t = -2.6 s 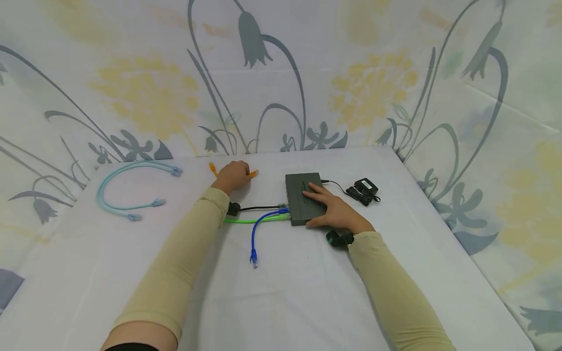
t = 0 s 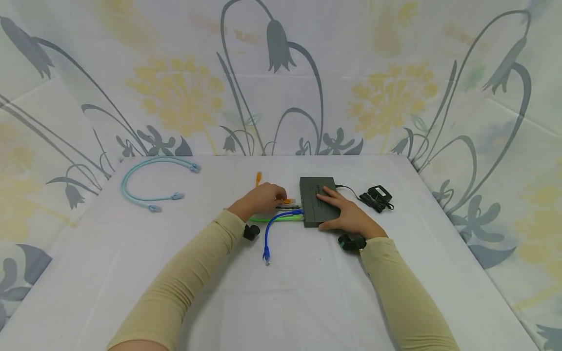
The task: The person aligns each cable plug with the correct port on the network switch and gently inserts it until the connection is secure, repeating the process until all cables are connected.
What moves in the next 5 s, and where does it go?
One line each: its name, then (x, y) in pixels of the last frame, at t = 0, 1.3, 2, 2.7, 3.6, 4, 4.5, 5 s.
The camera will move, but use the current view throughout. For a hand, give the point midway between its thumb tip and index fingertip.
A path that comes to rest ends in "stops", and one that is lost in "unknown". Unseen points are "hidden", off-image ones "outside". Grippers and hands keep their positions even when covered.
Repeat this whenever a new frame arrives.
orange ethernet cable: (284, 202) (289, 203) (291, 203) (293, 204) stops

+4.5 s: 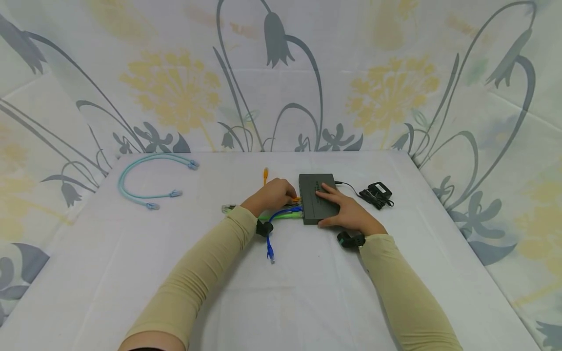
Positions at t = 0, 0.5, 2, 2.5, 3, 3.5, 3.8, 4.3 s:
orange ethernet cable: (295, 201) (295, 200) (272, 196) stops
left hand: (297, 198) (297, 199) (265, 197) (250, 196) (229, 196) (209, 192) (198, 190) (182, 189)

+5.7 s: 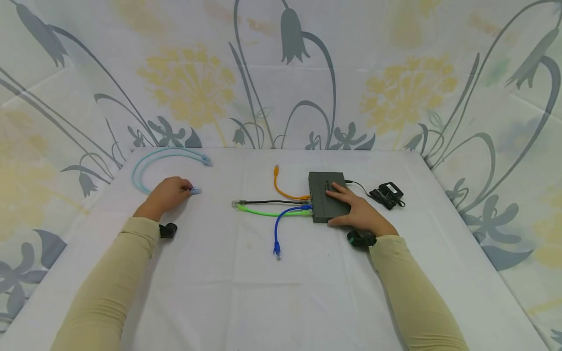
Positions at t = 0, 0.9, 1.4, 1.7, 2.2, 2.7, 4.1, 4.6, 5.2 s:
light blue ethernet cable: (141, 173) (147, 173) (164, 173) (168, 172) (177, 172) (187, 172) (206, 169) (212, 167) (221, 166)
left hand: (195, 190) (208, 191) (217, 192) (223, 191) (236, 191) (245, 190) (265, 184) (271, 183) (279, 184)

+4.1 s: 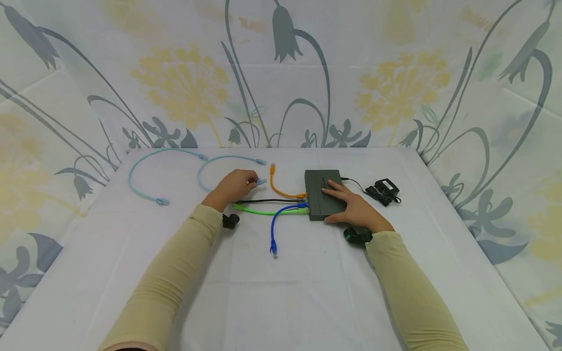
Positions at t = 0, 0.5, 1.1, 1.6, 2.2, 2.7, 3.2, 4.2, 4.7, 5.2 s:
light blue ethernet cable: (200, 169) (206, 167) (216, 166) (224, 166) (226, 166) stops
left hand: (261, 183) (267, 182) (275, 183) (282, 186) (288, 188) (294, 188) (297, 190) stops

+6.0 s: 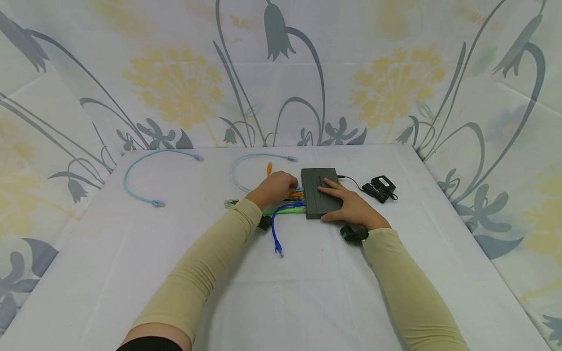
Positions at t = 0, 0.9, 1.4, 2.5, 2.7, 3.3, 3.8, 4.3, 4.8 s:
left hand: (297, 190) (298, 189) (298, 189) (291, 189) (287, 190) (265, 192) (245, 193) (224, 195) (203, 196)

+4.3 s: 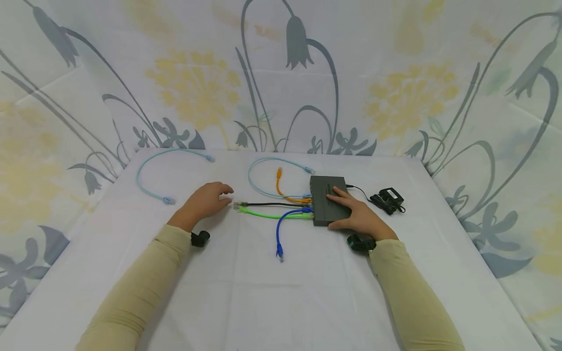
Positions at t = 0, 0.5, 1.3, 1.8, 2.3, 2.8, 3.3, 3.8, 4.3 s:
light blue ethernet cable: (143, 164) (143, 164) (143, 164) (143, 164) (144, 163) (146, 162) (152, 161) (162, 161) (171, 159)
left hand: (235, 196) (215, 196) (189, 196) (178, 199) (171, 199) (178, 198) (190, 197) (204, 194) (217, 193)

